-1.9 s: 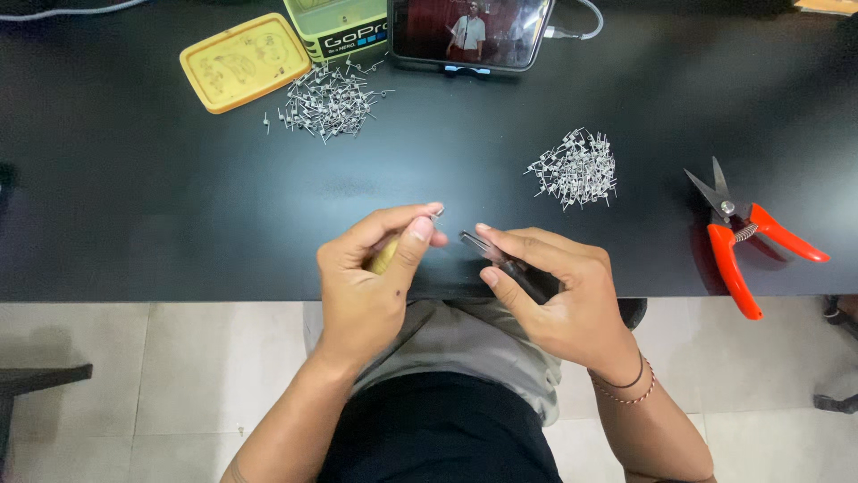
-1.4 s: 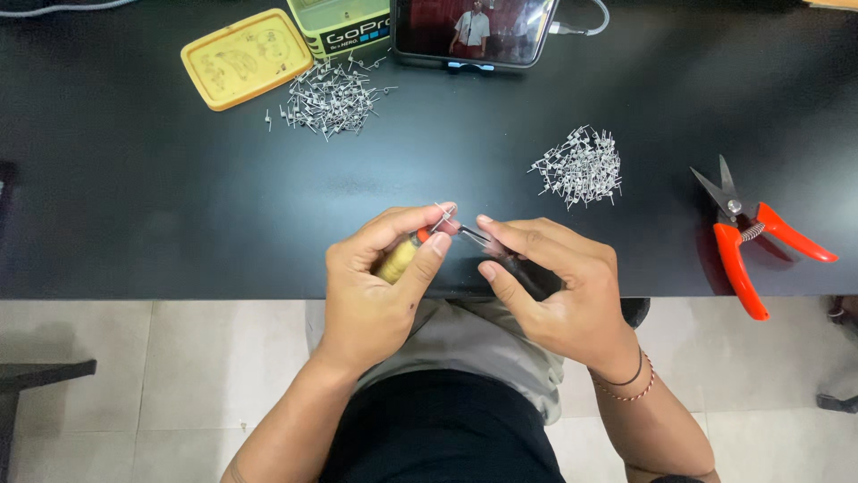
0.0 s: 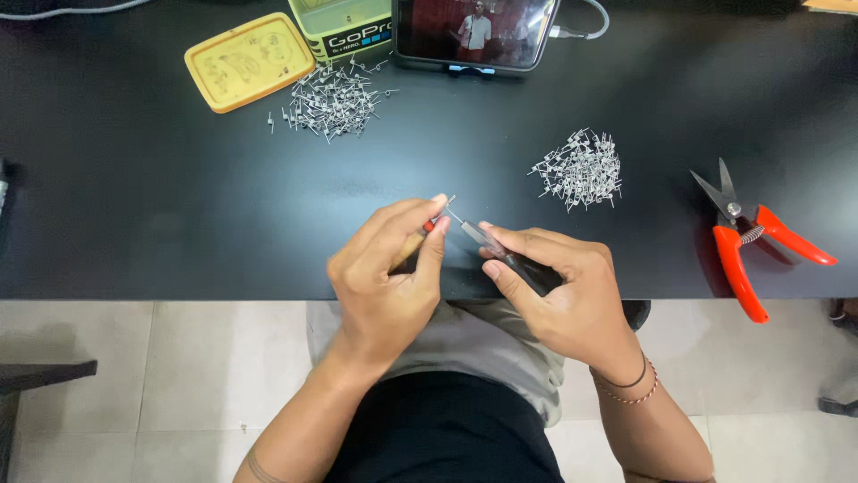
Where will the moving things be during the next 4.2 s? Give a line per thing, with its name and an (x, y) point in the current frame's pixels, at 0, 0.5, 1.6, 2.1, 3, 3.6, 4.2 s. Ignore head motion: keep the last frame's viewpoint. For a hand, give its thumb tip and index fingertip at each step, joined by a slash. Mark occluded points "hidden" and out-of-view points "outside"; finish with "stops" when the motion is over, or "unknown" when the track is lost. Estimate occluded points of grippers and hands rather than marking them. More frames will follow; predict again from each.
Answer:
wooden-handled pin tool: (409, 246) (403, 250) (428, 255) (421, 255) (419, 255) (338, 207) (364, 229)
black-handled pliers: (505, 255) (514, 259) (520, 258) (523, 258) (538, 265) (607, 217) (558, 220)
small coiled wire piece: (449, 209) (456, 218) (470, 220) (469, 221) (471, 223) hidden hidden
left hand: (441, 219)/(442, 206) (437, 231)/(443, 211) (465, 232)/(468, 216) (464, 238)/(463, 220) (465, 231)/(470, 221) (363, 184)/(311, 110) (394, 208)/(378, 169)
right hand: (486, 267)/(480, 230) (493, 263)/(490, 228) (503, 264)/(499, 242) (507, 263)/(501, 242) (521, 273)/(513, 244) (589, 212)/(590, 224) (554, 217)/(547, 219)

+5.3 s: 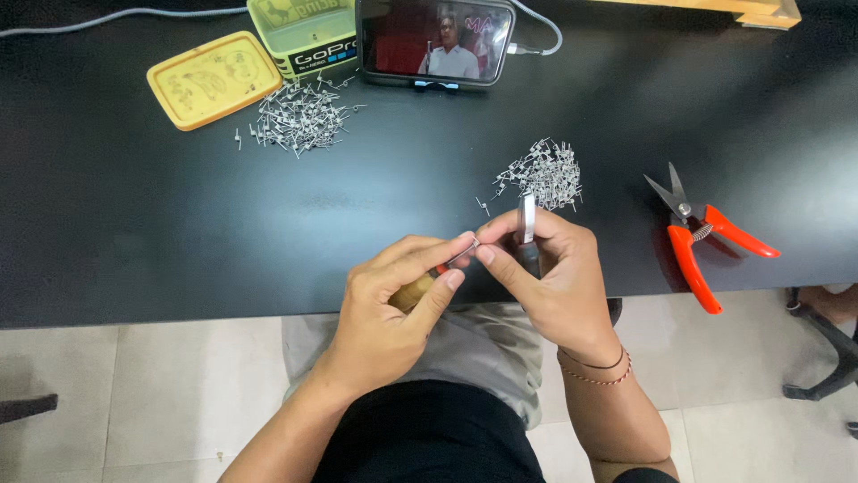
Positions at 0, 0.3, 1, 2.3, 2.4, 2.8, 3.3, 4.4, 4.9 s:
wooden-handled pin tool: (416, 288) (385, 272) (371, 269) (368, 268) (370, 268) (378, 255) (387, 247) (397, 261) (395, 261)
black-handled pliers: (527, 243) (497, 257) (475, 268) (472, 261) (471, 261) (472, 259) (478, 260) (498, 263) (496, 262)
small coiled wire piece: (476, 246) (436, 239) (422, 236) (410, 226) (413, 227) (415, 220) (421, 217) (441, 228) (442, 227)
left hand: (457, 275)/(471, 240) (431, 252)/(436, 235) (410, 246)/(419, 237) (411, 250)/(414, 225) (413, 251)/(416, 225) (408, 230)/(408, 214) (407, 222)/(411, 210) (433, 245)/(438, 222) (437, 248)/(439, 224)
right hand: (478, 248)/(482, 242) (467, 268)/(475, 242) (453, 277)/(446, 238) (451, 271)/(443, 235) (449, 270)/(443, 235) (456, 268)/(447, 235) (462, 270)/(454, 236) (481, 267)/(466, 247) (481, 266)/(467, 244)

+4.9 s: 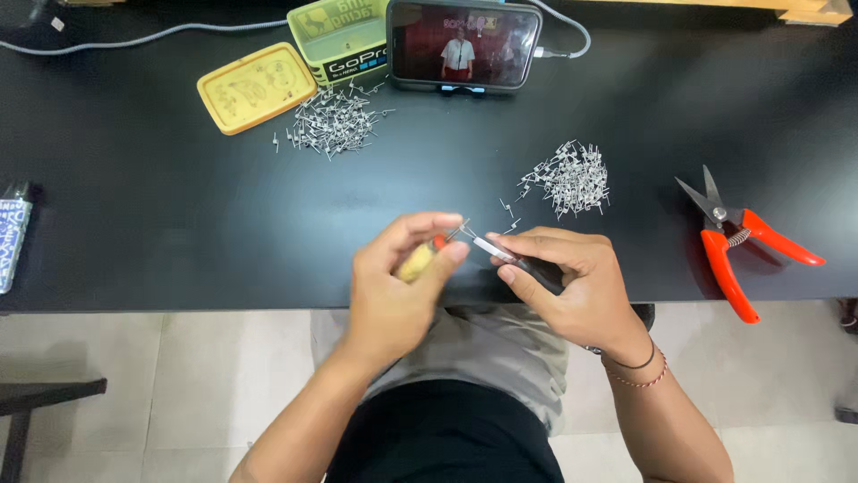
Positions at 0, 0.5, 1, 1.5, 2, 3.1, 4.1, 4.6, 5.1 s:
wooden-handled pin tool: (418, 260) (413, 263) (432, 287) (417, 268) (394, 260) (390, 260) (344, 227) (435, 293) (448, 300)
black-handled pliers: (517, 263) (515, 266) (516, 271) (518, 270) (525, 268) (478, 267) (532, 233) (575, 248) (569, 251)
small coiled wire piece: (464, 228) (460, 233) (466, 243) (468, 239) (443, 231) (440, 228) hidden hidden hidden
small coiled wire piece: (513, 224) (513, 224) (513, 224) (513, 224) (513, 224) (513, 224) (513, 224) (505, 246) (508, 261)
left hand: (459, 249)/(461, 226) (451, 240)/(459, 227) (448, 246)/(464, 241) (461, 246)/(463, 236) (437, 237)/(437, 229) (435, 232)/(434, 226) (368, 212)/(346, 174) (471, 280)/(489, 243) (483, 283)/(498, 255)
right hand: (502, 267)/(488, 245) (497, 269)/(485, 249) (501, 274)/(491, 253) (504, 276)/(493, 257) (515, 283)/(506, 256) (473, 257)/(460, 232) (517, 229)/(521, 236) (515, 243)/(523, 247) (504, 268)/(514, 259)

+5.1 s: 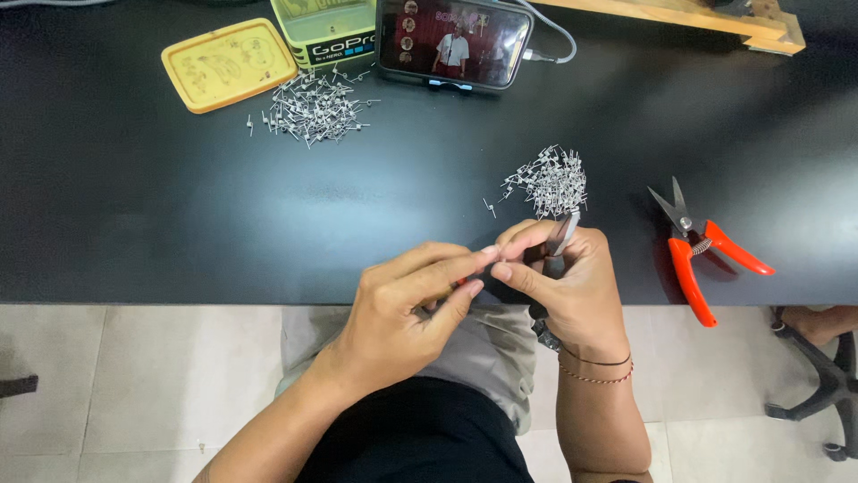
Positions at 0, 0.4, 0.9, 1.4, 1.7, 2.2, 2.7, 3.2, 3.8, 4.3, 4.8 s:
wooden-handled pin tool: (438, 297) (441, 288) (390, 256) (390, 256) (390, 252) (388, 256) (390, 257) (398, 246) (397, 241) (413, 267) hidden
black-handled pliers: (558, 251) (551, 254) (496, 259) (486, 260) (485, 260) (492, 265) (487, 262) (481, 257) (489, 260) (494, 262) (497, 266)
small coiled wire piece: (497, 259) (492, 259) (435, 225) (443, 227) (442, 226) (443, 234) (435, 220) (436, 215) (439, 216) (452, 227) (457, 233)
left hand: (474, 280)/(492, 252) (478, 282)/(496, 247) (434, 233)/(429, 206) (436, 234)/(440, 228) (436, 231)/(447, 250) (433, 233)/(428, 221) (433, 246)/(435, 223) (427, 221)/(431, 204) (422, 224)/(428, 206) (442, 235)/(449, 222) (450, 241)/(453, 226)
right hand: (493, 266)/(504, 257) (480, 271)/(504, 260) (482, 272)/(470, 230) (468, 266)/(464, 229) (468, 267)/(463, 231) (473, 274)/(468, 236) (467, 268)/(465, 233) (469, 265)/(463, 231) (476, 265)/(470, 234) (484, 271)/(473, 247) (488, 273)/(472, 250)

